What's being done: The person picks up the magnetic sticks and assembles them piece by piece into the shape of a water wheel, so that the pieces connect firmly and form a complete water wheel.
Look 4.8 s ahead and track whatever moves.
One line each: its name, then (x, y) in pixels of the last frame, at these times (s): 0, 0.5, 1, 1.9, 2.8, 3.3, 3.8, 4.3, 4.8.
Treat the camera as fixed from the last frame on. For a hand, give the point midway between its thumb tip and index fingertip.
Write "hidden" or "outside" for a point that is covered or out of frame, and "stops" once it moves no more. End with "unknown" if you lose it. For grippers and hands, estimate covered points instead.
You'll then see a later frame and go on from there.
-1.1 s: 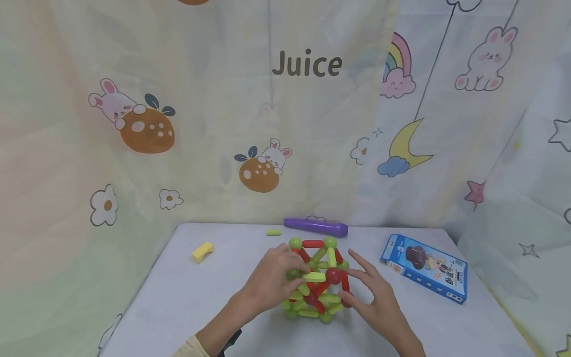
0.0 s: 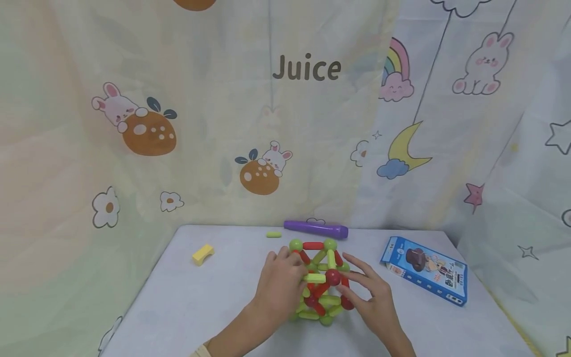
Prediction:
short lime-green magnetic stick: (274, 235) (274, 235) (274, 235) (266, 263) (267, 333) (299, 346) stops
left hand: (306, 280) (308, 271) (271, 231) (265, 267) (275, 337) (310, 347) (281, 279) stops
right hand: (340, 281) (344, 278) (343, 282) (343, 283) (344, 284) (344, 285) (358, 293) (299, 349) (301, 351)

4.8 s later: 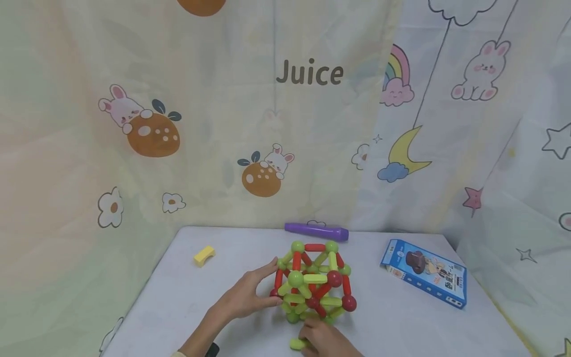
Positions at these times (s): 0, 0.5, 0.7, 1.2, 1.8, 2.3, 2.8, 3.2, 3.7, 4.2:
short lime-green magnetic stick: (300, 344) (347, 301) (347, 292) (342, 289) stops
right hand: (302, 352) (345, 306) (347, 296) (344, 293) (338, 292) (341, 293) (343, 296) (344, 300) (342, 294) (343, 287)

